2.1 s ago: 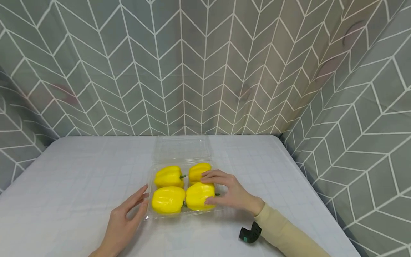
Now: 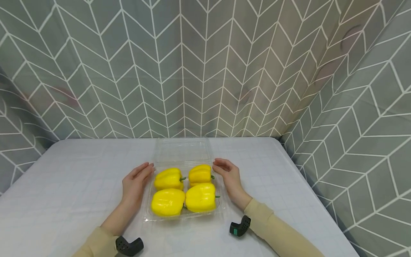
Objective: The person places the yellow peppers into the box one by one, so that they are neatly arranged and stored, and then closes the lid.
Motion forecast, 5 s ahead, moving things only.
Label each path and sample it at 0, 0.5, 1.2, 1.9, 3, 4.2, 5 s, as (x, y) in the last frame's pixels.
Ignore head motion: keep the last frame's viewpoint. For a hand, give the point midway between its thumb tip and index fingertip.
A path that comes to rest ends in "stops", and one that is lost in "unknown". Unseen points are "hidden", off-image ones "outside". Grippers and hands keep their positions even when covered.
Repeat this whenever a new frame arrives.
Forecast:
left hand: (146, 164) (147, 166) (146, 165) (147, 165) (147, 167) (141, 197) (147, 195)
right hand: (213, 164) (213, 164) (214, 162) (214, 162) (217, 163) (221, 196) (224, 192)

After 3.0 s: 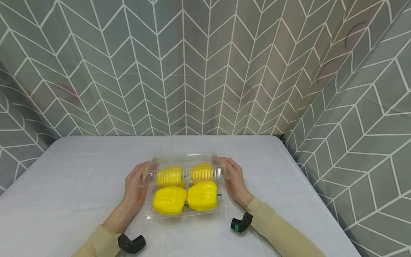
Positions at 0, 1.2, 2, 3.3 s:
clear plastic clamshell box: (186, 186) (186, 188) (190, 180) (191, 178)
left hand: (149, 165) (143, 194) (149, 192) (149, 192)
right hand: (218, 161) (222, 193) (226, 190) (232, 189)

